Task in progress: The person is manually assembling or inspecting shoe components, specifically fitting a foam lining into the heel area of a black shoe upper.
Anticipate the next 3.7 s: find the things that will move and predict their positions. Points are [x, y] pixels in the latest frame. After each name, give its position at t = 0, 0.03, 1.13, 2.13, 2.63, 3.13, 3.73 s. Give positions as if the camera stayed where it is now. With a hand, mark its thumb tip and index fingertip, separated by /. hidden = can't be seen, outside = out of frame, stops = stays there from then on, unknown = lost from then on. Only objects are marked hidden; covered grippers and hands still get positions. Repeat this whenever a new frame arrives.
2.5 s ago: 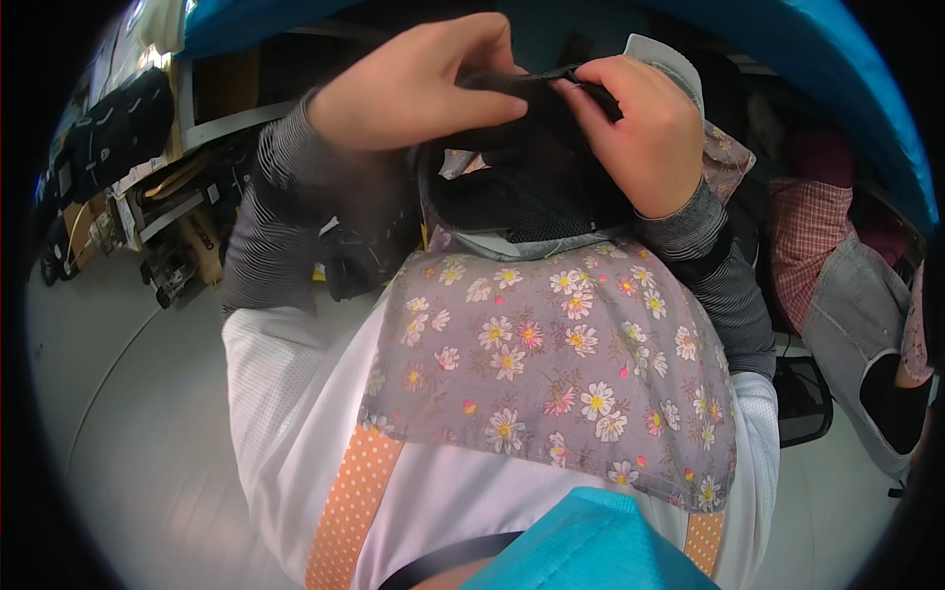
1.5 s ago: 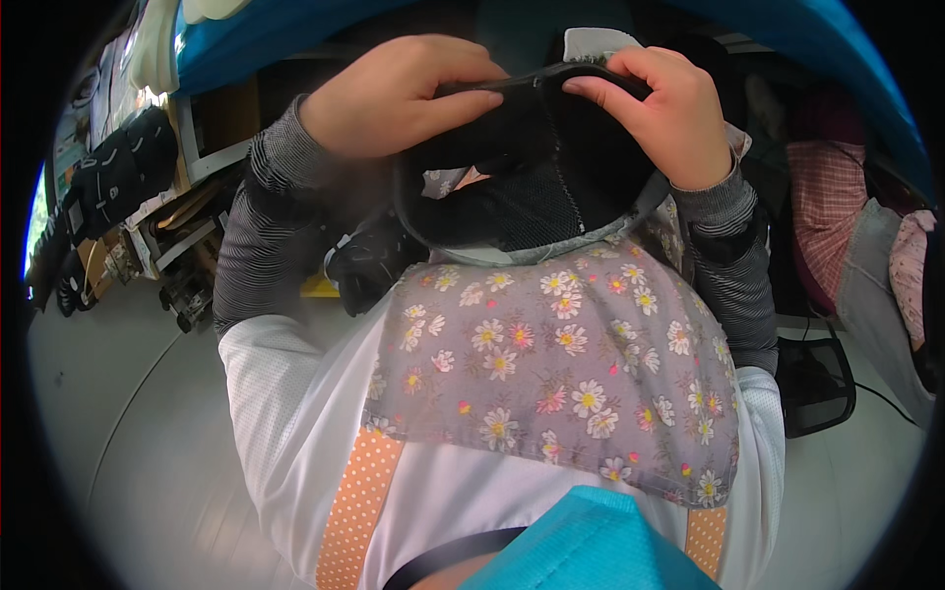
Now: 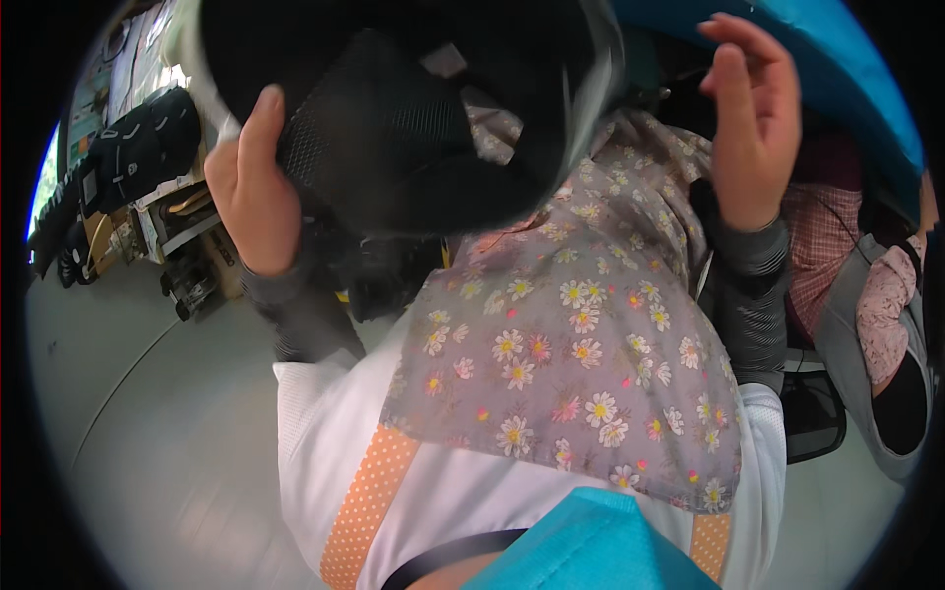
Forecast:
black shoe upper: [406, 103] [396, 91] [490, 215] [495, 187] [511, 215] stops
left hand: [294, 84]/[316, 132] [268, 91]/[306, 136] [478, 162]/[467, 142] [536, 207]/[512, 190] [519, 166]/[499, 166] [519, 155]/[497, 153] [520, 147]/[496, 152]
right hand: [712, 51]/[713, 13] [718, 68]/[708, 17] [537, 156]/[521, 137] [550, 152]/[531, 126] [555, 152]/[534, 126] [541, 160]/[541, 143] [542, 140]/[513, 112]

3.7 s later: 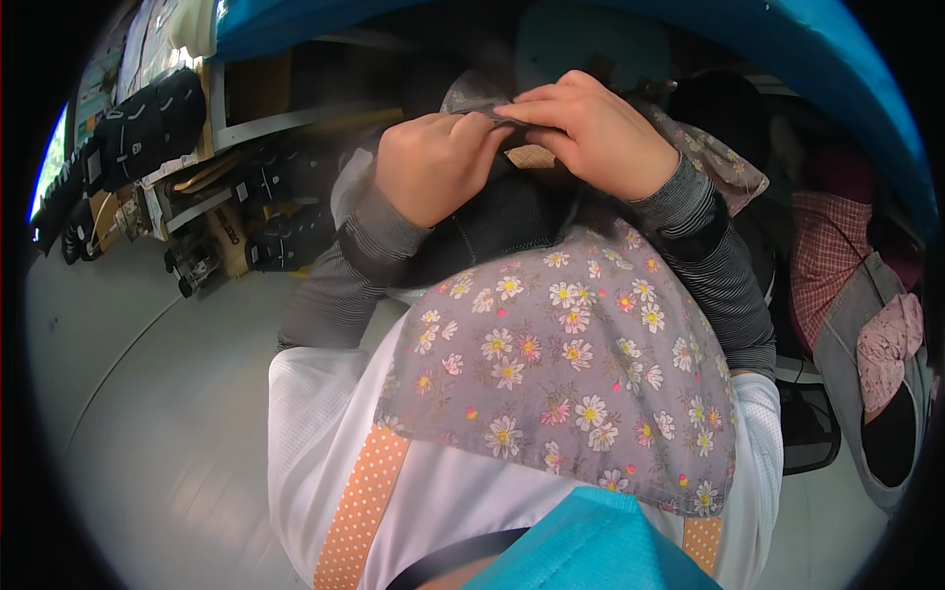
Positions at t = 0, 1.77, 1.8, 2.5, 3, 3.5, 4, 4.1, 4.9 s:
black shoe upper: [502, 199] [515, 203] [517, 203] [504, 195] [499, 195] [500, 192] [504, 181] [504, 180] [504, 172]
left hand: [508, 130]/[483, 135] [537, 157]/[508, 167] [535, 154]/[505, 166] [509, 132]/[475, 132] [492, 130]/[459, 132] [472, 119]/[451, 119] [472, 125]/[449, 117] [476, 131]/[455, 123] [450, 126]/[425, 118]
right hand: [531, 124]/[501, 95] [540, 130]/[523, 110] [543, 129]/[524, 110] [527, 121]/[528, 107] [523, 116]/[518, 101] [532, 110]/[522, 95] [517, 110]/[521, 98] [525, 109]/[525, 98] [496, 105]/[508, 96]

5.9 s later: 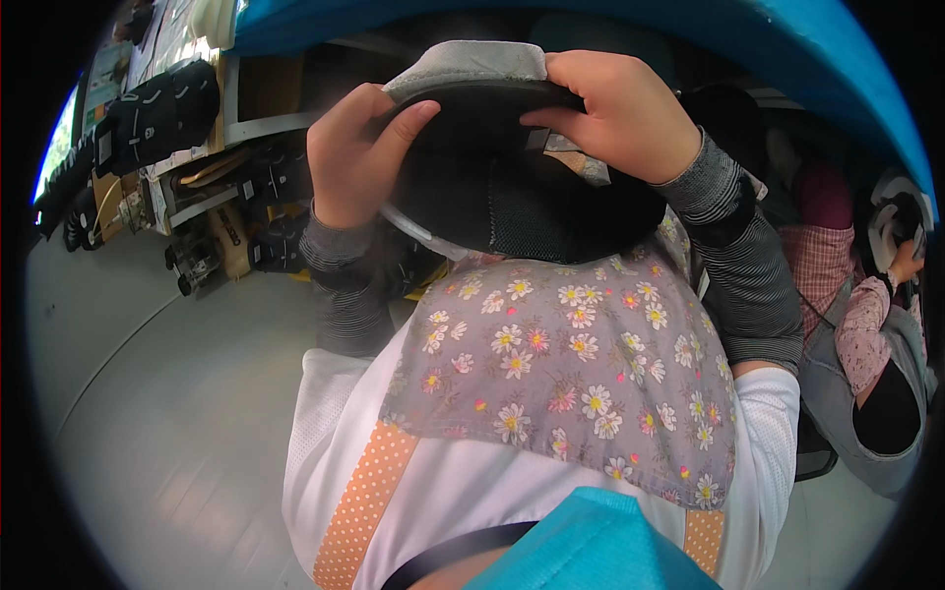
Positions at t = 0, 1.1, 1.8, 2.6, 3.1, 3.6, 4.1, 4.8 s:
black shoe upper: [514, 159] [511, 126] [674, 75] [748, 66] [647, 69] [333, 89] [351, 126] [285, 103]
left hand: [435, 109]/[387, 122] [349, 71]/[381, 42] [593, 52]/outside [603, 79]/[601, 57] [682, 93]/[706, 29] [492, 16]/outside [378, 43]/[411, 6] outside
right hand: [524, 111]/[535, 82] [560, 82]/[577, 60] [622, 33]/outside [727, 19]/outside [657, 85]/[650, 31] [531, 94]/[567, 30] [505, 92]/[534, 42] [535, 55]/[552, 20]

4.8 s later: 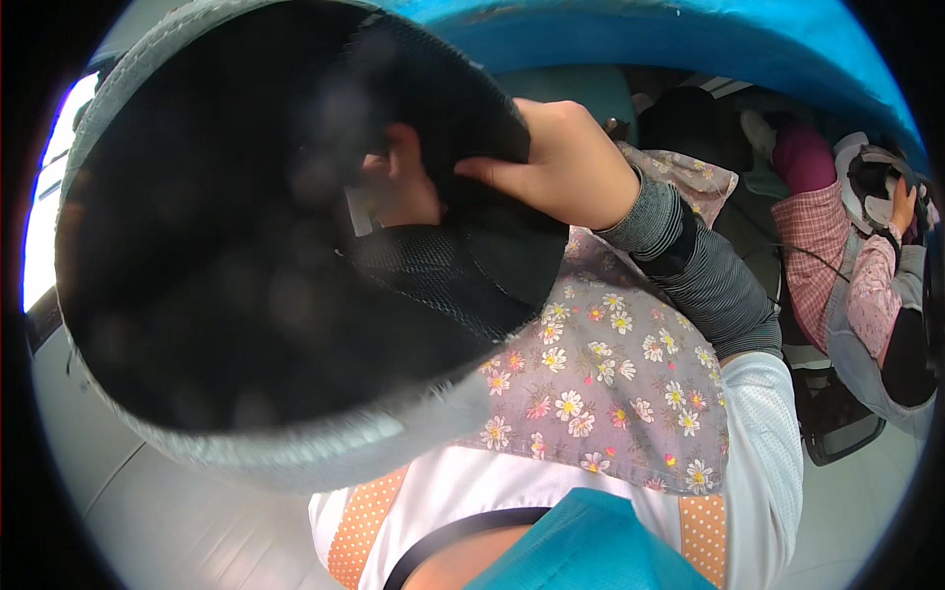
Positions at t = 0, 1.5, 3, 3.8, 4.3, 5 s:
black shoe upper: [303, 236] [651, 127] [635, 222] [653, 214] [647, 213] [667, 235]
left hand: [383, 119]/[407, 107] [532, 137]/[509, 113] [538, 236]/[507, 174] [542, 232]/[520, 170] [545, 228]/[523, 156] [558, 225]/[537, 155]
right hand: [469, 160]/[475, 124] [515, 70]/[517, 36] [555, 193]/[538, 183] [568, 176]/[578, 169] [552, 158]/[535, 144] [604, 124]/[608, 71]

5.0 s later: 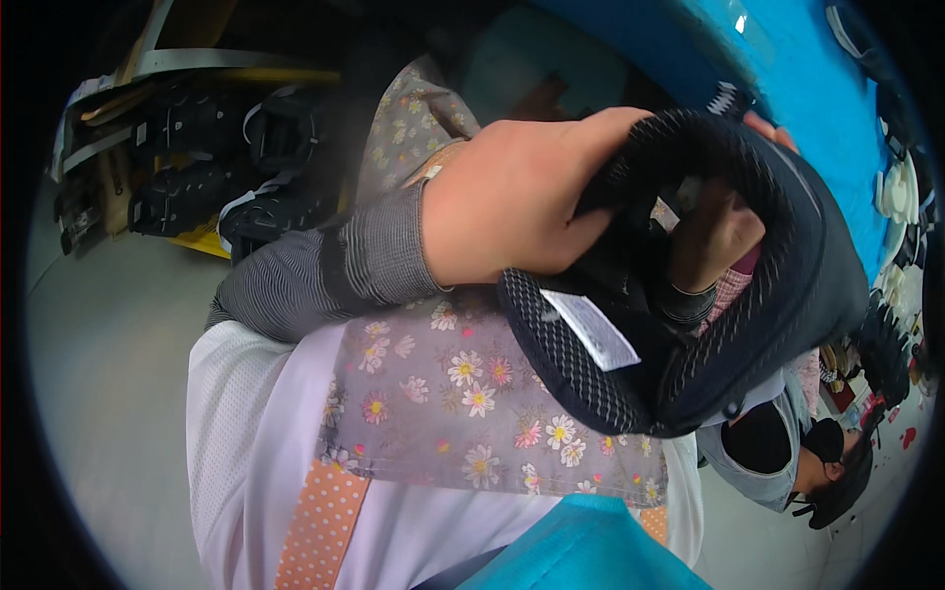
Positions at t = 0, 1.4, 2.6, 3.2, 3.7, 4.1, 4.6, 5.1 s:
black shoe upper: [694, 280] [700, 303] [689, 298] [704, 296] [708, 298] [694, 294] [693, 262] [682, 275]
left hand: [598, 204]/[638, 127] [589, 259]/[574, 234] [656, 210]/[670, 179] [625, 225]/[623, 190] [602, 253]/[586, 227] [596, 255]/[571, 222] [581, 222]/[558, 202] [569, 242]/[562, 223]
right hand: [684, 143]/[721, 109] [693, 197]/[705, 137] [726, 200]/[727, 131] [685, 174]/[743, 135] [734, 196]/[713, 168] [667, 254]/[736, 118] [701, 165]/[681, 130] [665, 193]/[637, 121]

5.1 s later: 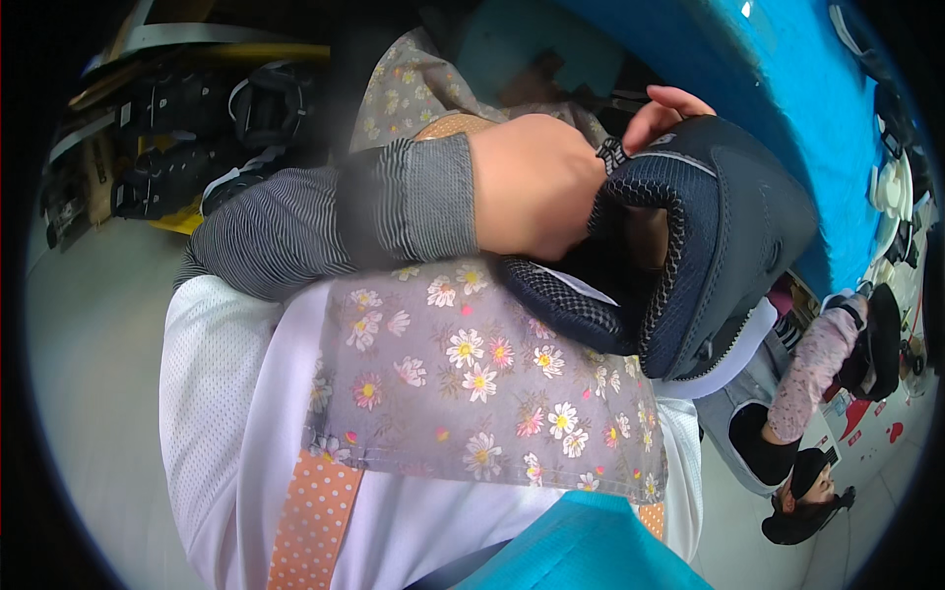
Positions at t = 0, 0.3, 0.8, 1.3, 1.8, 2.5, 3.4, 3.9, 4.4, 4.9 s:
black shoe upper: [682, 258] [701, 257] [691, 259] [696, 248] [698, 284] [697, 275] [683, 293] [694, 272] [687, 261] [699, 272]
left hand: [566, 222]/[558, 203] [599, 213]/[575, 190] [582, 256]/[552, 209] [588, 254]/[561, 191] [604, 252]/[545, 198] [607, 243]/[565, 205] [599, 263]/[569, 219] [651, 203]/[631, 169] [589, 224]/[568, 184] [639, 197]/[615, 162]
right hand: [667, 174]/[639, 102] [730, 121]/[708, 113] [652, 153]/[618, 122] [587, 208]/[604, 119] [699, 202]/[676, 141] [628, 193]/[620, 137] [655, 191]/[717, 133] [735, 152]/[724, 146] [657, 127]/[653, 113] [689, 157]/[696, 140]

